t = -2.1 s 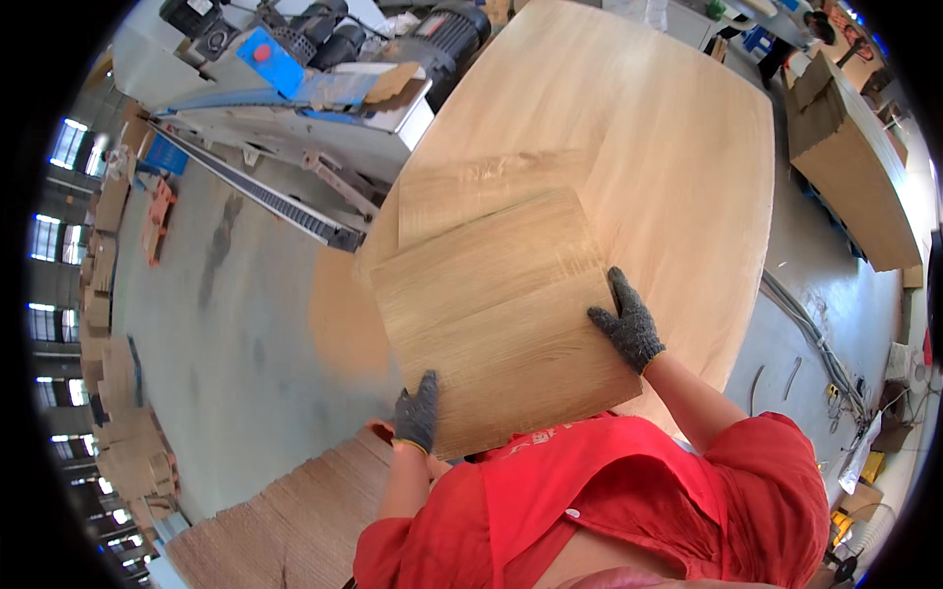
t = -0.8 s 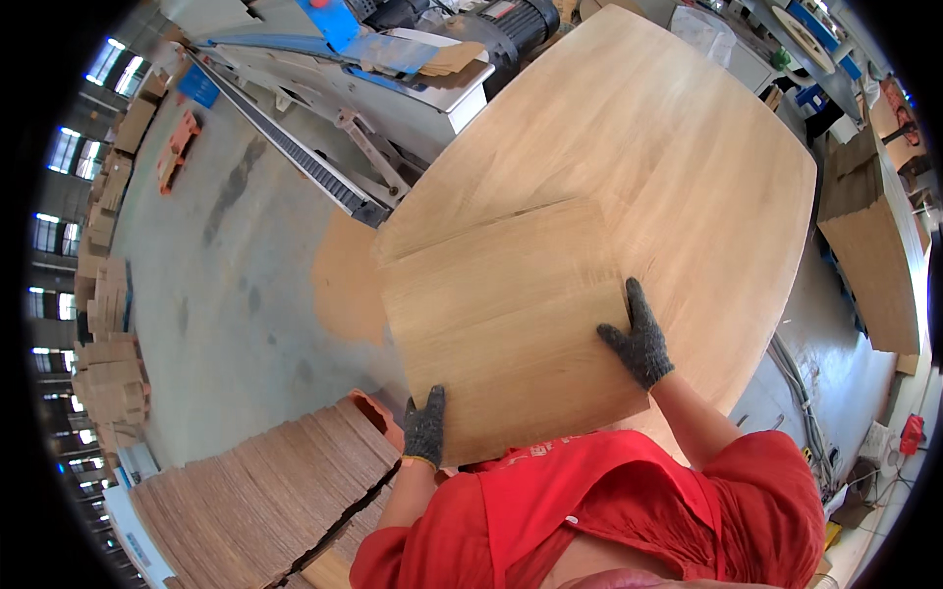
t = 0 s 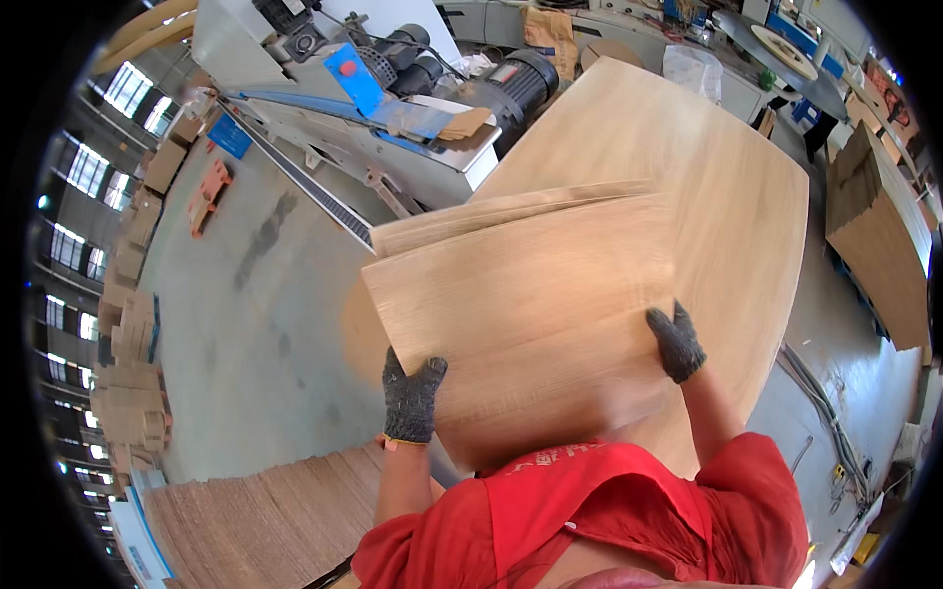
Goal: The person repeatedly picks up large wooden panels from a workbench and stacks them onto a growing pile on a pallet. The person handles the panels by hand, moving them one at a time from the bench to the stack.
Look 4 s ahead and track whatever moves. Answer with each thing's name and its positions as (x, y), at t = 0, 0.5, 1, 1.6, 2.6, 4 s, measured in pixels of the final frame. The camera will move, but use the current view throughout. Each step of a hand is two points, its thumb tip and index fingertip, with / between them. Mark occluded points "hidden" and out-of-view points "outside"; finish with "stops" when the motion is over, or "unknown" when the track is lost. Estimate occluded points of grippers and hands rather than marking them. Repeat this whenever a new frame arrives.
stack of light oak panels: (523, 317) (575, 324) (579, 278) (422, 523) outside outside
left hand: (441, 354)/(419, 337) (436, 302)/(428, 280) (481, 334)/(477, 327) (410, 588)/(423, 574) outside outside
right hand: (648, 315)/(647, 292) (671, 335)/(691, 292) (697, 309)/(696, 299) (460, 407)/(460, 397) outside (517, 525)/(520, 518)

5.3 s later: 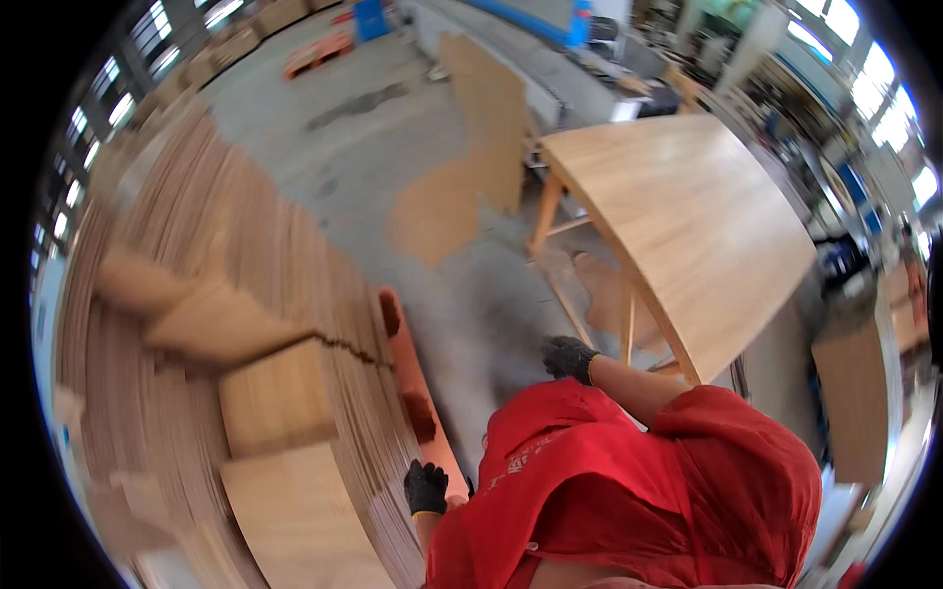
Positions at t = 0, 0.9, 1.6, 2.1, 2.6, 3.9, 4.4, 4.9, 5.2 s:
left hand: (418, 462)/(423, 454) (483, 419)/(495, 428) (477, 409)/(488, 414) (503, 434)/(517, 438) (495, 417)/(509, 422) (495, 418)/(508, 424) (494, 417)/(507, 423) (494, 419)/(501, 426) (503, 432)/(500, 433)
right hand: (545, 348)/(541, 343) (573, 191)/(567, 170) (566, 185)/(561, 168) stops

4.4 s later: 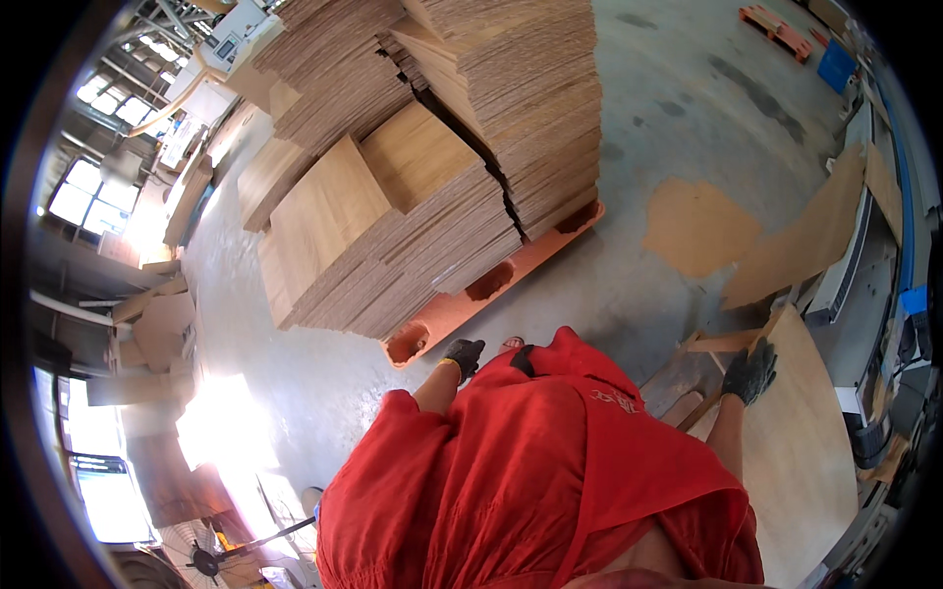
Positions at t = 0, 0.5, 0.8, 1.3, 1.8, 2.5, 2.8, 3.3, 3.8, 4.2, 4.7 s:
light oak wooden panel: hidden hidden hidden (882, 299) (882, 299) (881, 297) (857, 377) (777, 452) stops
left hand: (483, 341)/(481, 355) (483, 342)/(480, 351) (476, 355)/(475, 352) (481, 357)/(480, 352) (517, 311)/(512, 310) (566, 270)/(560, 279) (586, 295)/(573, 299) (609, 310)/(596, 313) (599, 312)/(586, 313) (605, 311)/(594, 312) (608, 308)/(593, 310)

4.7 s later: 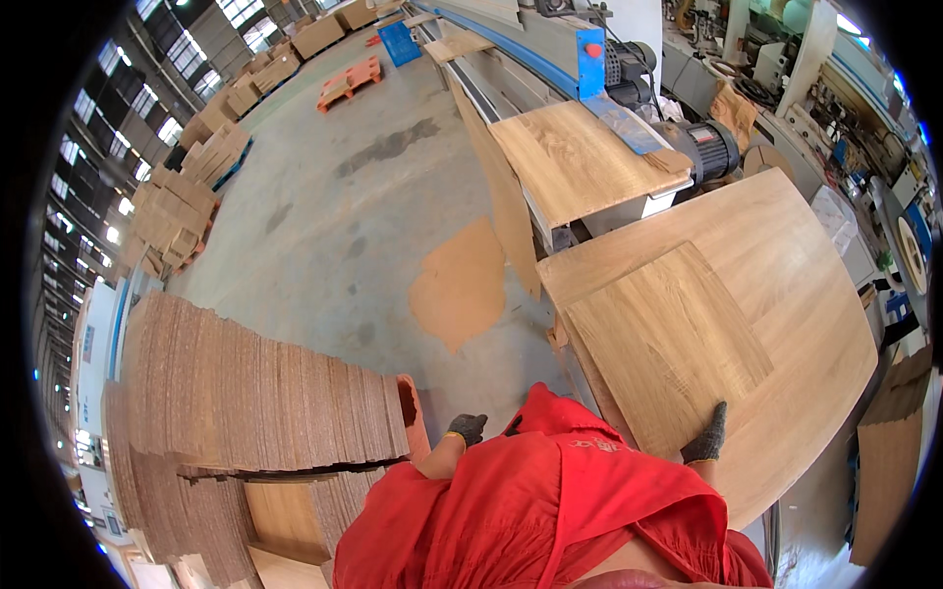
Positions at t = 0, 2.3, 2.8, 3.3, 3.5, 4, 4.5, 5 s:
light oak wooden panel: (670, 348) (684, 368) (712, 393) (709, 409) (720, 412) hidden hidden hidden
light oak wooden panel: (584, 159) (584, 159) (584, 159) (658, 321) (664, 323) (687, 343) (674, 317) (691, 338)
light oak wooden panel: (458, 46) (458, 46) (458, 46) (458, 46) (458, 46) (458, 46) (613, 147) (622, 202)
left hand: (485, 418)/(481, 430) (488, 419)/(484, 431) (474, 417)/(473, 423) (584, 293)/(582, 292) (618, 314)/(613, 300) (631, 311)/(619, 267) (593, 166)/(580, 145) (567, 140)/(554, 124)

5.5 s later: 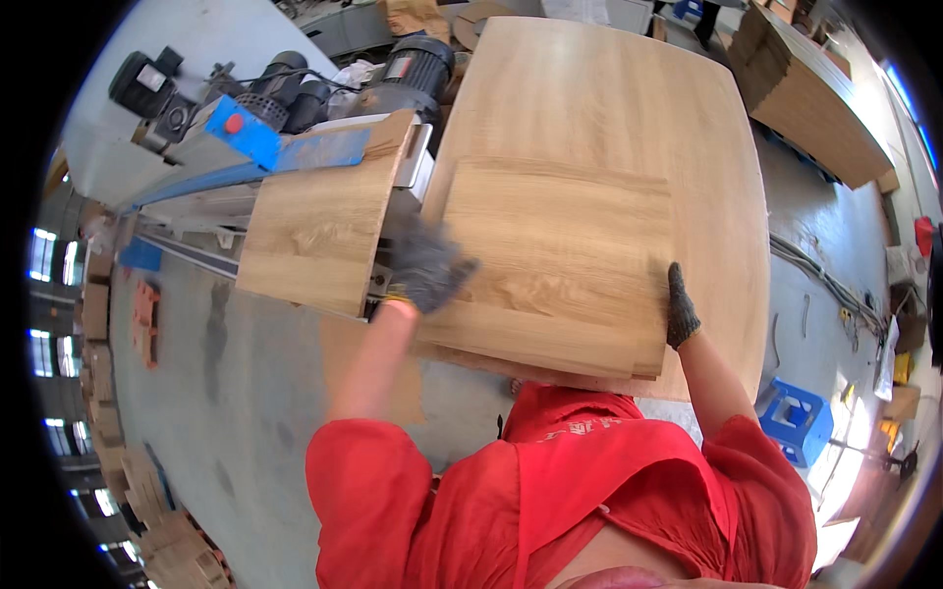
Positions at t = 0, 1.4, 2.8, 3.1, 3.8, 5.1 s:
light oak wooden panel: (548, 268) (579, 309) (714, 377) (698, 308) outside outside
left hand: (470, 266)/(439, 229) (541, 391)/(527, 394) (557, 436)/(532, 429) (573, 396)/(560, 385) outside outside
right hand: (674, 264)/(647, 270) (656, 421)/(639, 414) (727, 270)/(719, 239) (692, 237)/(695, 244) (533, 556)/(510, 546) outside

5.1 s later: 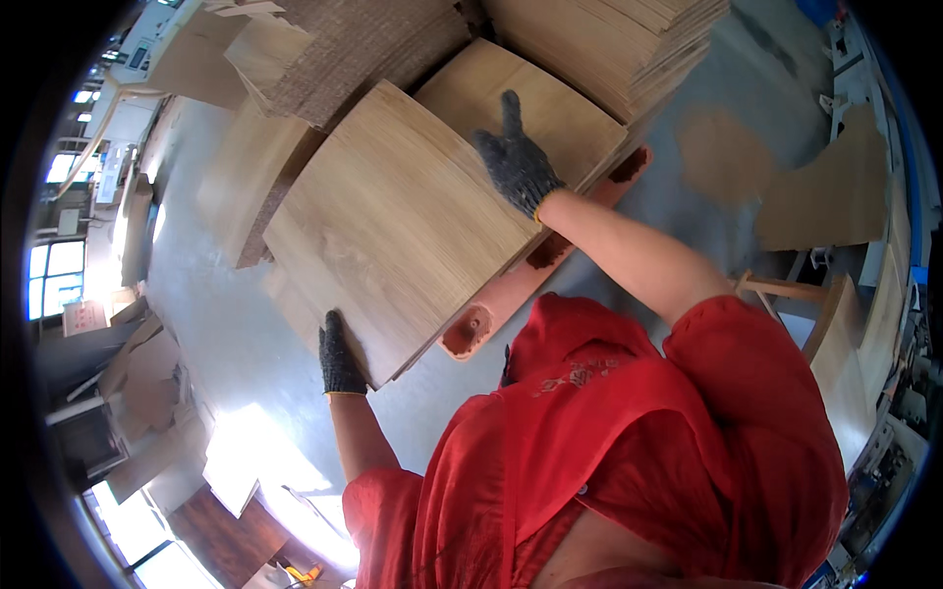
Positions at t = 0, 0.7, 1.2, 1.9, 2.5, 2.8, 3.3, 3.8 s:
light oak wooden panel: (401, 228) (402, 228) (574, 249) stops
light oak wooden panel: hidden (893, 292) (893, 292) (887, 299) (859, 366) (858, 345) (843, 309) (796, 326)
left hand: (331, 312)/(341, 308) (351, 320)/(328, 314) (545, 253)/(504, 218) (648, 296)/(635, 275) (833, 360)/(826, 353) (842, 354)/(834, 330) (858, 365)/(847, 334) (784, 410)/(774, 383)
right hand: (477, 143)/(515, 107) (488, 182)/(507, 151) (839, 334)/(837, 336) (879, 304)/(871, 300) (837, 442)/(835, 420) (826, 442)/(821, 417) (871, 352)/(861, 332) (855, 306)/(837, 288)

